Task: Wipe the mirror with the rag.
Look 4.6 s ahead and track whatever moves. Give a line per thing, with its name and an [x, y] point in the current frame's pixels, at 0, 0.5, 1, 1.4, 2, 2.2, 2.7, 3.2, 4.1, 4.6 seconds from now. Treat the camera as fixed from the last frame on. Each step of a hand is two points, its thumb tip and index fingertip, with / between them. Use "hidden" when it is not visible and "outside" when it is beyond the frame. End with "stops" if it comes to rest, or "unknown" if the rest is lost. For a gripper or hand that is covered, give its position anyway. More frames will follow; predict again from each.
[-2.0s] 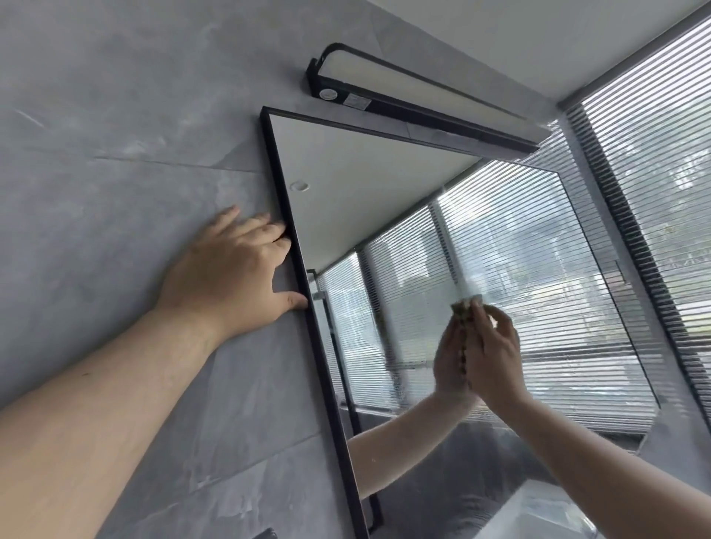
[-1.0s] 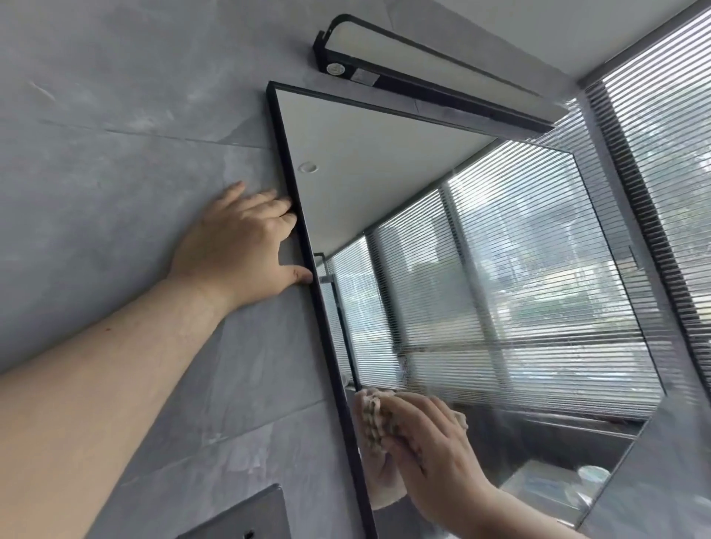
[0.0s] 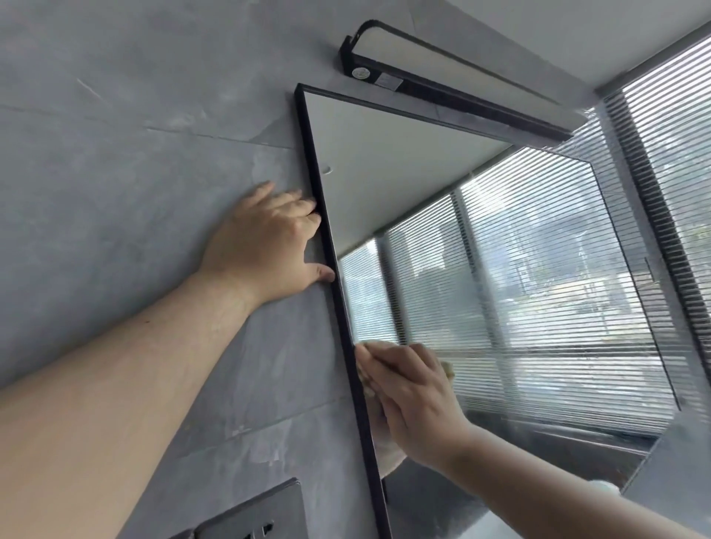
checkered rag: [366, 374] [364, 240] [354, 286] [357, 257] [355, 295] [350, 268] [349, 235] [336, 226] [362, 274] [464, 201]
left hand: [331, 277]/[308, 216] [339, 274]/[318, 209] [332, 282]/[308, 216] [344, 269]/[319, 193] [344, 268]/[318, 181] [344, 268]/[318, 183] [343, 272]/[317, 184] [334, 247]/[305, 143] [336, 239]/[306, 148] [338, 236]/[308, 145]
right hand: [382, 367]/[360, 343] [376, 241]/[363, 225] [367, 288]/[346, 266] [370, 256]/[359, 235] [369, 292]/[347, 268] [363, 265]/[342, 241] [358, 227]/[341, 203] [344, 223]/[331, 200] [384, 285]/[367, 250] [473, 206]/[465, 189]

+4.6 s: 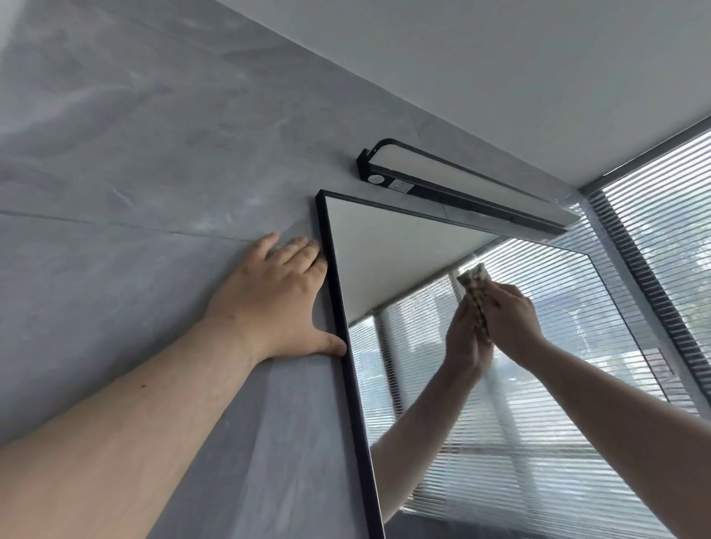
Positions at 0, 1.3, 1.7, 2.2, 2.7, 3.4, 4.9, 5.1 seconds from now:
checkered rag: [478, 296] [475, 263] [482, 261] [507, 303] [396, 367] [390, 274] outside outside
left hand: [357, 341]/[327, 245] [357, 347]/[334, 230] [357, 349]/[336, 232] [357, 349]/[332, 234] [358, 348]/[332, 241] [352, 349]/[327, 286] [373, 450]/[337, 307] [372, 447]/[339, 319]
right hand: [488, 301]/[477, 283] [480, 247]/[469, 242] [481, 248]/[474, 240] [505, 292]/[496, 280] [405, 361]/[379, 330] [401, 265]/[380, 233] outside outside

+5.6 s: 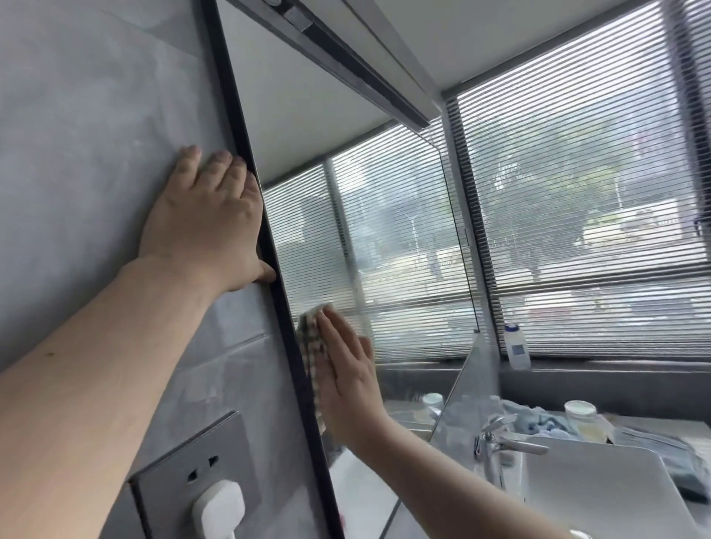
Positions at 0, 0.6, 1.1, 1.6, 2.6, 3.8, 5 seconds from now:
checkered rag: [314, 353] [347, 390] [359, 294] [375, 342] [385, 372] [333, 346] [343, 404]
left hand: [286, 273]/[247, 160] [283, 275]/[245, 167] [286, 274]/[249, 168] [285, 276]/[247, 172] [278, 274]/[248, 185] [307, 339]/[262, 218] [305, 338]/[259, 221]
right hand: [324, 347]/[316, 309] [354, 374]/[356, 343] [370, 281]/[370, 269] [390, 324]/[382, 323] [397, 354]/[392, 342] [332, 333]/[344, 302] [342, 408]/[365, 373]

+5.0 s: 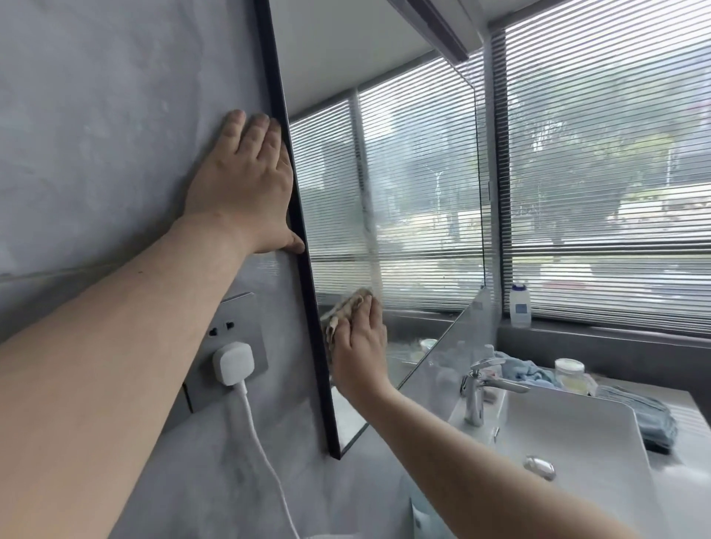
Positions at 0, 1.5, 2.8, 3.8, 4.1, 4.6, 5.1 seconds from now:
checkered rag: [344, 315] [396, 315] [400, 245] [409, 301] [384, 204] [394, 244] [338, 124]
left hand: [315, 244]/[280, 127] [317, 245]/[280, 130] [317, 240]/[283, 126] [308, 253]/[266, 144] [309, 251]/[269, 144] [321, 236]/[288, 123] [278, 216]/[256, 140]
right hand: [344, 317]/[368, 292] [412, 299]/[402, 308] [408, 230]/[400, 232] [419, 288]/[410, 290] [392, 191]/[390, 183] [409, 231]/[397, 235] [350, 143]/[336, 108]

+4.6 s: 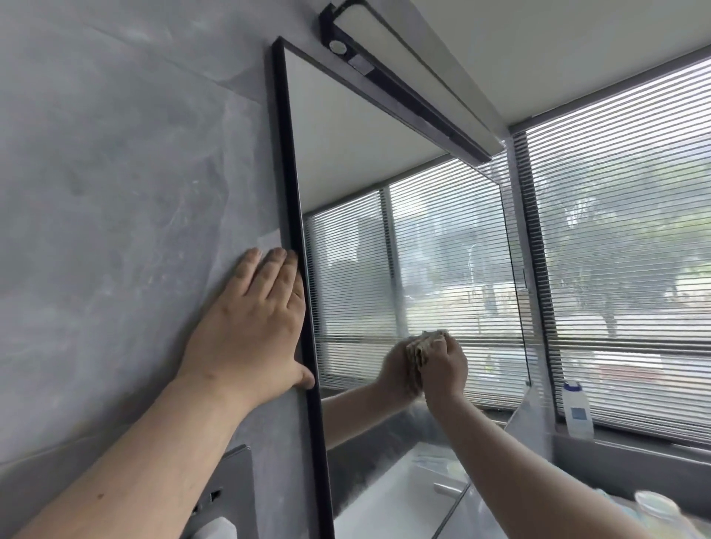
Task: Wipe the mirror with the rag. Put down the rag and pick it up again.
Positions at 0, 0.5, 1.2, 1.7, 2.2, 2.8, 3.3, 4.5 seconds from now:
checkered rag: [420, 356] [358, 242] [364, 245] [318, 254] [296, 90] [397, 439] outside outside
left hand: [333, 369]/[305, 253] [288, 344]/[273, 267] [310, 258]/[284, 150] [309, 259]/[284, 146] [313, 249]/[281, 144] [283, 233]/[302, 268] outside outside
right hand: [436, 342]/[423, 345] [370, 260]/[356, 227] [371, 232]/[372, 219] [331, 256]/[323, 238] [306, 101]/[298, 84] [407, 394]/[386, 358] outside outside

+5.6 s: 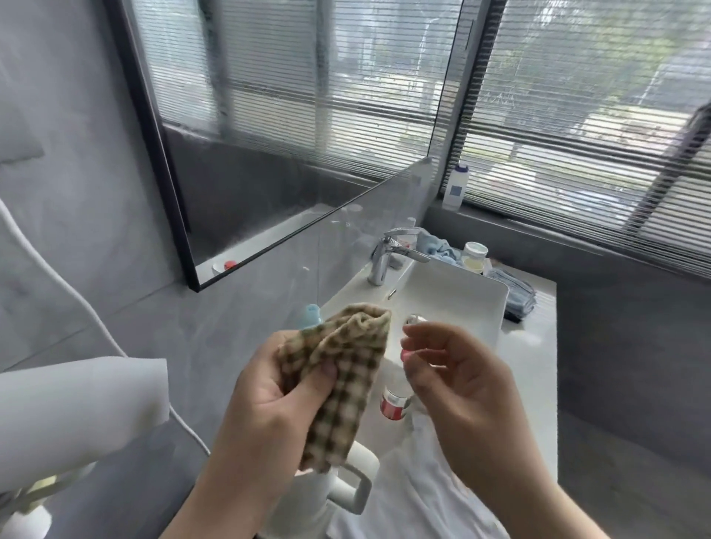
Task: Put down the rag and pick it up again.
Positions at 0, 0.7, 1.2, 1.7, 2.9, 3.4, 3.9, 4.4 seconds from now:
checkered rag: [339, 376] [351, 378] [397, 398] [537, 451] outside outside outside outside
left hand: [336, 360]/[342, 343] [342, 402]/[345, 360] [388, 418]/[393, 394] [531, 473]/[525, 440] outside outside outside outside
right hand: [402, 359]/[400, 347] [506, 445]/[499, 419] [586, 496]/[570, 466] outside outside outside outside outside

